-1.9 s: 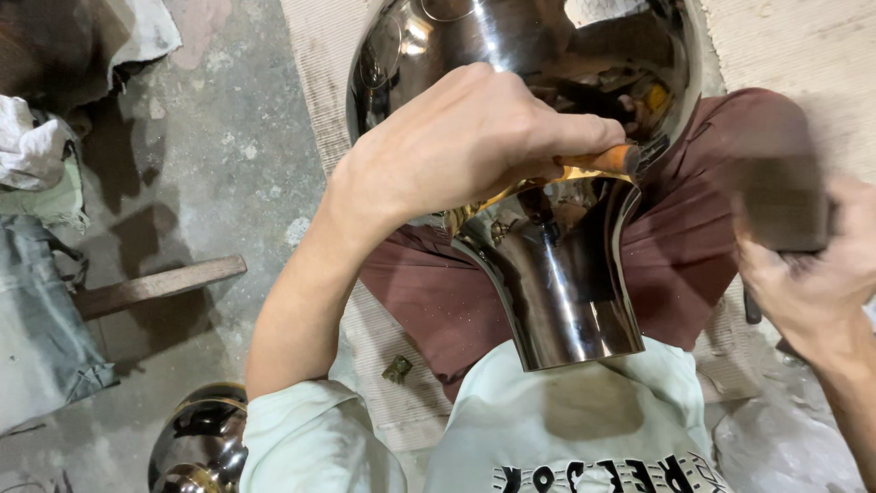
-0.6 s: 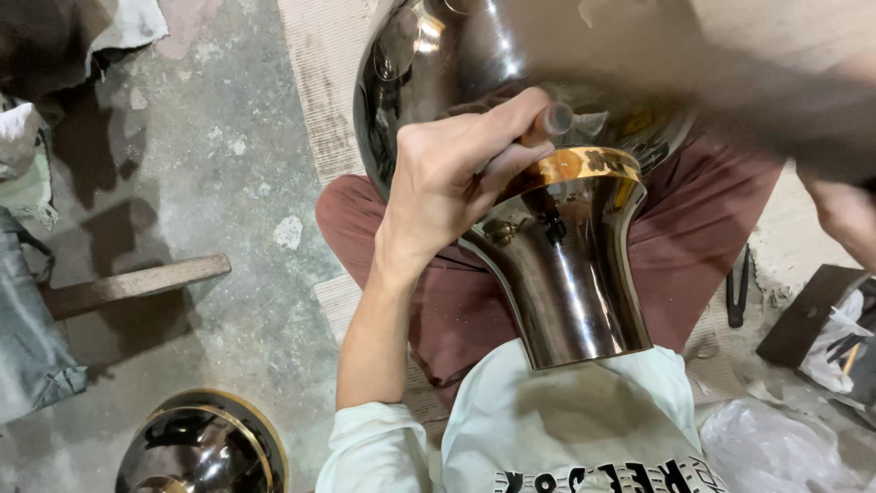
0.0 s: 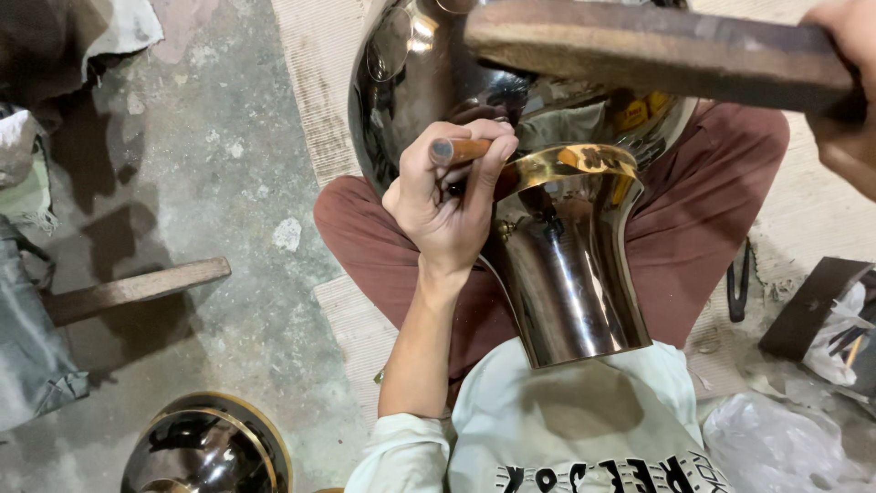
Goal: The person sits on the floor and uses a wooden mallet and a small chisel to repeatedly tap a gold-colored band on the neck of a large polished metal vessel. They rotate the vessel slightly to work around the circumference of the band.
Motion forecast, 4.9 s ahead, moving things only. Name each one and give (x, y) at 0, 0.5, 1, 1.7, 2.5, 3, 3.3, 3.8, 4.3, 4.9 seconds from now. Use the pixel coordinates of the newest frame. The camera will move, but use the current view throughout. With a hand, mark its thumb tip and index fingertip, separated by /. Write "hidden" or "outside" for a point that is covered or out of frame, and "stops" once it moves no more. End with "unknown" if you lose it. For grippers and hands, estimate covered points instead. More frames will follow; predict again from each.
wooden mallet stick: (657, 55) (482, 148) (537, 61) (803, 133) (783, 172) (694, 160) (733, 124) (699, 80) (656, 61) (495, 126)
small orange-handled chisel: (463, 151) (483, 145) (503, 140) (587, 163) (611, 149) (595, 146) (600, 130) (546, 121) (464, 150) hidden
large polished metal vessel with gold band: (541, 137) (544, 171) (546, 148) (543, 135) (540, 137) (538, 142) (541, 141) (539, 137) (540, 134) (535, 153)
left hand: (502, 141)/(462, 126) (482, 170)/(476, 175) (528, 144)/(509, 134) (548, 178)/(576, 148) (542, 151)/(617, 138) (567, 156)/(618, 134) (561, 158)/(604, 112) (535, 149)/(531, 95) (508, 140)/(471, 123) (483, 161)/(476, 160)
right hand: (796, 80)/(796, 34) (768, 95)/(766, 39) (771, 122)/(773, 51) (717, 185)/(760, 148) (694, 226)/(722, 222) (723, 208)/(755, 199) (749, 205)/(770, 155) (773, 151)/(789, 94) (770, 98)/(771, 48) (738, 103)/(732, 52)

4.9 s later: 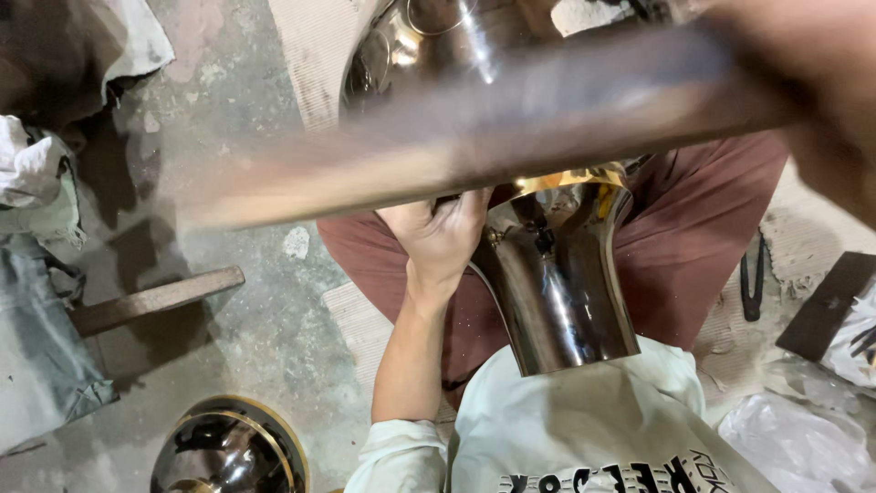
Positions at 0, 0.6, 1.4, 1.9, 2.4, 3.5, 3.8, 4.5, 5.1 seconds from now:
wooden mallet stick: (493, 130) (575, 92) (742, 124) (667, 118) (794, 186) (682, 109) (682, 105) (652, 56) (515, 144)
small orange-handled chisel: hidden hidden (590, 148) (599, 128) (613, 146) (584, 132) (547, 138) (472, 154) hidden
left hand: (480, 166)/(472, 167) (520, 148)/(509, 137) (556, 169)/(592, 125) (559, 154)/(603, 115) (541, 148)/(625, 121) (565, 158)/(596, 117) (542, 152)/(546, 124) (511, 140)/(476, 132) (482, 178)/(472, 167)
right hand: (741, 98)/(732, 46) (755, 91)/(723, 43) (712, 175)/(746, 119) (694, 206)/(725, 155) (689, 207)/(727, 184) (813, 169)/(775, 150) (771, 172)/(775, 130) (772, 108)/(757, 42) (747, 106)/(717, 45)

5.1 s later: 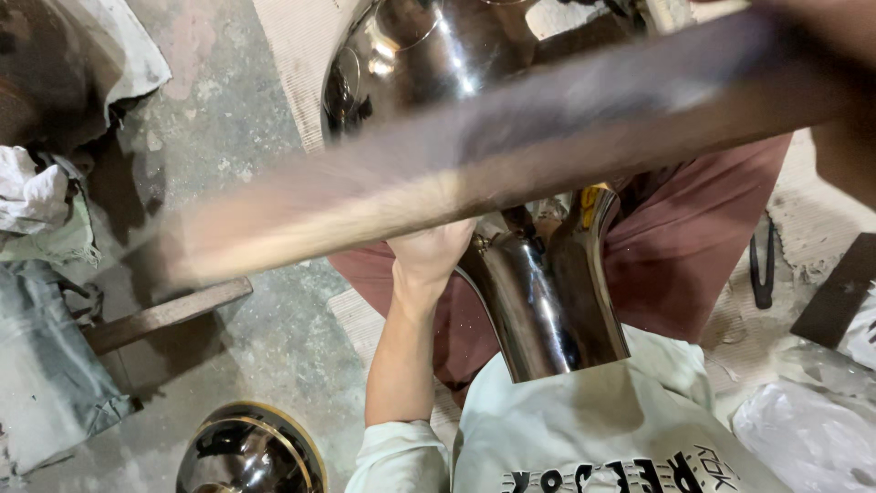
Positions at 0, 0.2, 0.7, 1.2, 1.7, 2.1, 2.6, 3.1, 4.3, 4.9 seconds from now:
wooden mallet stick: (506, 144) (557, 126) (587, 92) (617, 116) (652, 136) (718, 126) (789, 155) (805, 181) (644, 62) (557, 139)
small orange-handled chisel: hidden hidden hidden (540, 151) (580, 162) (593, 118) (606, 138) (615, 156) (471, 150) hidden
left hand: (476, 179)/(465, 169) (478, 168)/(465, 154) (507, 147)/(515, 131) (541, 161)/(554, 138) (567, 176)/(582, 147) (550, 148)/(613, 75) (535, 146)/(635, 108) (560, 154)/(629, 127) (509, 146)/(472, 131) (477, 181)/(459, 165)
right hand: (743, 91)/(707, 31) (739, 88)/(698, 29) (748, 104)/(712, 46) (728, 187)/(732, 127) (694, 206)/(723, 162) (685, 211)/(719, 181) (681, 203)/(719, 178) (698, 196)/(745, 165) (752, 114)/(746, 62) (716, 135)/(712, 61)

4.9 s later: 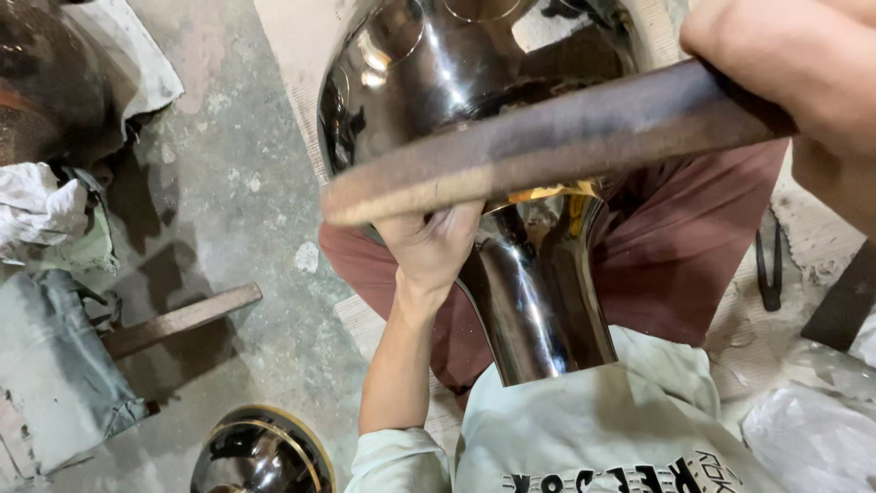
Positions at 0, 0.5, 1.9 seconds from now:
wooden mallet stick: (554, 144) (581, 103) (742, 130)
left hand: (476, 186)/(457, 171) (507, 162)/(504, 149) (534, 169)/(599, 106)
right hand: (713, 136)/(705, 63) (726, 142)/(722, 53) (664, 208)/(694, 193)

